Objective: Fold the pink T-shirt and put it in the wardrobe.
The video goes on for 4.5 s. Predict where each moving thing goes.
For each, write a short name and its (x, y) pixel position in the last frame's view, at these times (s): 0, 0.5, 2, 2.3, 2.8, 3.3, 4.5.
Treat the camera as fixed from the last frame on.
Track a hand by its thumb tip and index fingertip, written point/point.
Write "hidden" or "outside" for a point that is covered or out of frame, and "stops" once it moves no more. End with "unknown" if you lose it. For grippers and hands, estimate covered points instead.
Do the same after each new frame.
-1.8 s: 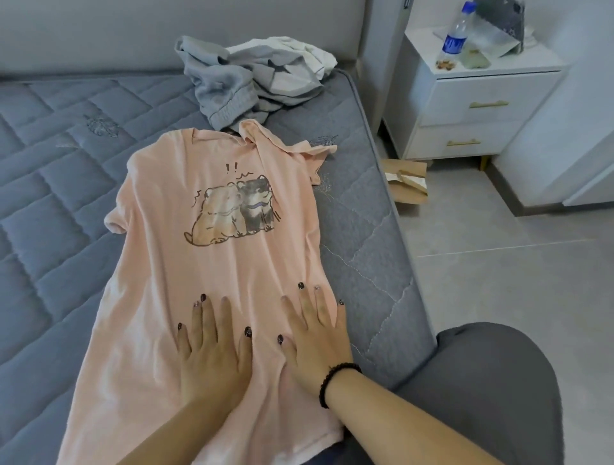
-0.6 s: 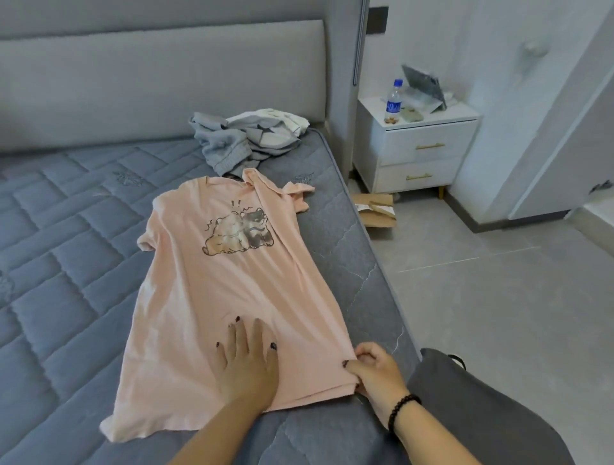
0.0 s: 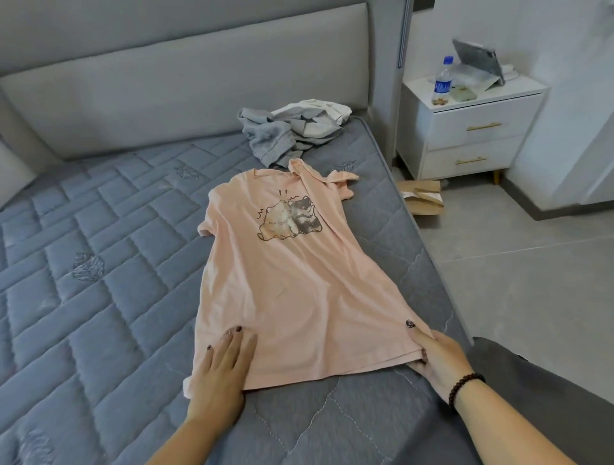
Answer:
pink T-shirt: (293, 273) (294, 285) (294, 297) (296, 290) (291, 279) (290, 267) (298, 249)
left hand: (224, 398)/(250, 342) outside/(215, 392) (259, 367)/(236, 321) (304, 298)/(290, 271) (321, 242)/(307, 224) (320, 252)/(308, 239) (320, 252)/(309, 236)
right hand: (406, 326)/(401, 328) (461, 332)/(466, 334) (470, 368)/(457, 347) (456, 350)/(462, 334) (399, 286)/(393, 267) (352, 194)/(353, 204) (354, 167)/(351, 161)

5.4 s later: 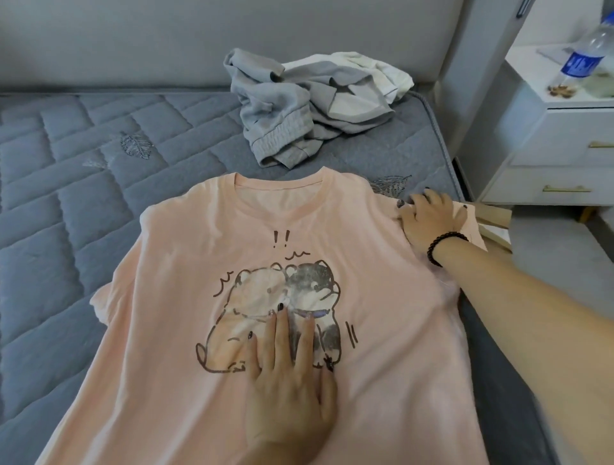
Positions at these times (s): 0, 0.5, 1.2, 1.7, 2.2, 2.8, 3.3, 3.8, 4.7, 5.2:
pink T-shirt: (278, 374) (276, 383) (272, 382) (274, 374) (272, 384) (278, 402) (275, 404) (261, 376) (199, 344) (181, 345)
left hand: (322, 378)/(304, 324) (321, 374)/(303, 325) (360, 413)/(337, 334) (361, 413)/(342, 340) (362, 411)/(342, 341) (200, 365)/(205, 317) (139, 365)/(127, 315) (103, 284)/(106, 305) (121, 301)/(112, 292) (6, 276)/(37, 286)
right hand: (403, 204)/(410, 199) (507, 226)/(515, 228) (498, 260)/(495, 267) (408, 258)/(395, 236) (381, 292)/(375, 281) (357, 326)/(367, 296) (249, 328)/(246, 307) (216, 335)/(241, 303) (117, 254)/(135, 236) (168, 224)/(178, 222)

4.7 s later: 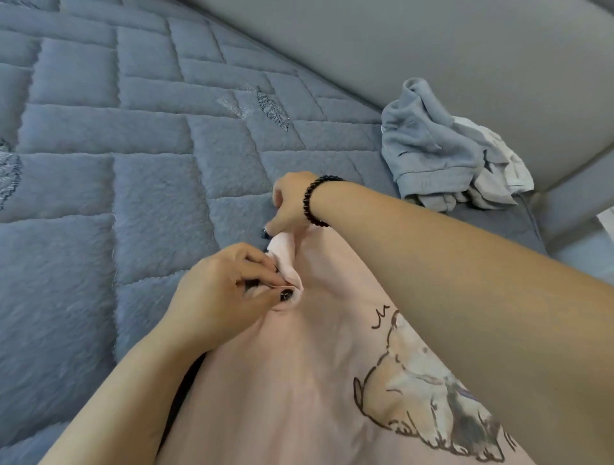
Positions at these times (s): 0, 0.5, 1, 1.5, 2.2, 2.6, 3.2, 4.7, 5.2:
pink T-shirt: (365, 383) (371, 385) (367, 385) (340, 374) (376, 392) (383, 397) (388, 404) (399, 361) (391, 370)
left hand: (288, 294)/(292, 282) (213, 217)/(234, 243) (243, 253)/(231, 270) (223, 210)/(180, 204) (317, 316)/(330, 269) (304, 313)/(314, 277) (311, 330)/(325, 271) (378, 217)/(374, 185) (379, 219)/(368, 194)
right hand: (264, 227)/(280, 214) (337, 224)/(342, 225) (275, 208)/(283, 218) (226, 148)/(233, 152) (381, 272)/(376, 273) (362, 277)/(360, 262) (400, 293)/(388, 272) (479, 268)/(478, 248) (469, 260)/(470, 247)

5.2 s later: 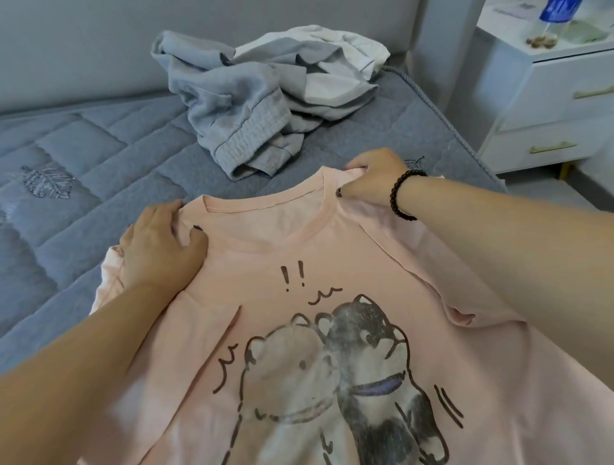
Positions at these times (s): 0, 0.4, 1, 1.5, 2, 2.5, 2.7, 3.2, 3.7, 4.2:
pink T-shirt: (321, 379) (326, 398) outside outside hidden hidden hidden hidden hidden hidden
left hand: (197, 230)/(182, 205) (191, 225)/(182, 222) outside/(142, 449) outside/(146, 425) unknown
right hand: (340, 193)/(336, 176) (364, 308)/(369, 304) (368, 304)/(359, 297) outside unknown

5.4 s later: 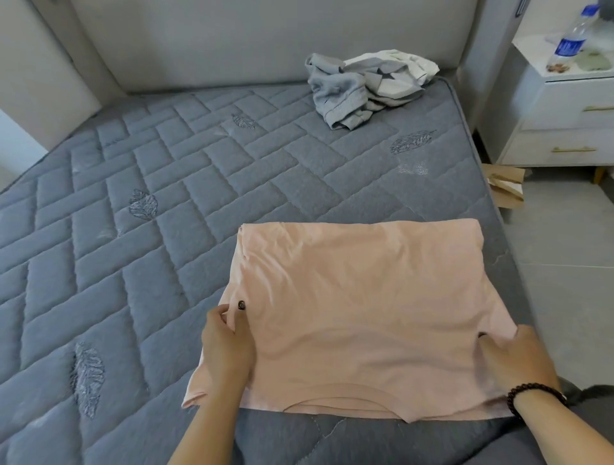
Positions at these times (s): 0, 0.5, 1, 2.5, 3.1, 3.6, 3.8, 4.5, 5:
pink T-shirt: (360, 316) (353, 317) (362, 311) (373, 285) (357, 303) (360, 306) (365, 318) (364, 246) (360, 246)
left hand: (237, 305)/(228, 308) (269, 323)/(255, 297) (486, 243)/(452, 229) (351, 190)/(335, 192) (309, 273)/(300, 266) (301, 351)/(291, 346) (304, 358)/(281, 329) (300, 220)/(301, 221) (312, 256)/(312, 264)
right hand: (482, 336)/(505, 342) (486, 340)/(510, 330) (494, 336)/(505, 338) (353, 306)/(361, 300) (405, 349)/(403, 328) (428, 366)/(435, 352) (440, 369)/(462, 328) (408, 232)/(422, 208) (413, 271)/(420, 271)

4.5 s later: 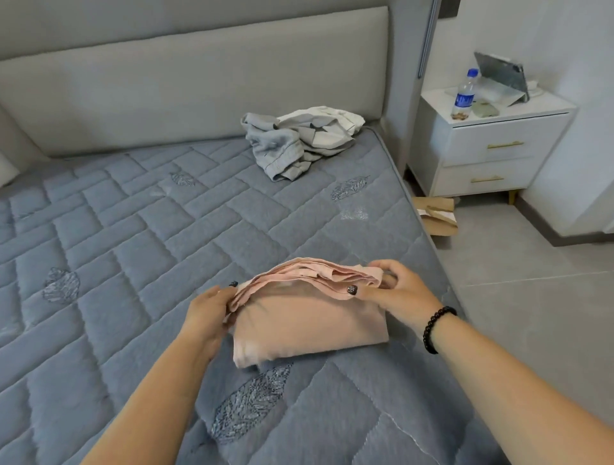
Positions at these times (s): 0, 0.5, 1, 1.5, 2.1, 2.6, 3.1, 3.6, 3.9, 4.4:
pink T-shirt: (309, 312) (308, 307) (316, 323) (329, 362) (331, 362) (331, 364) (390, 381) outside outside outside
left hand: (240, 290)/(241, 292) (257, 329)/(259, 336) (259, 362)/(265, 357) (276, 389)/(252, 364) (317, 362)/(271, 335) (294, 363)/(255, 362) (337, 345)/(323, 348) outside/(610, 374) outside outside
right hand: (350, 294)/(361, 264) (365, 326)/(372, 324) (387, 344)/(401, 356) (410, 369)/(403, 348) (354, 355)/(364, 319) (383, 337)/(406, 315) (445, 362)/(436, 355) outside outside outside

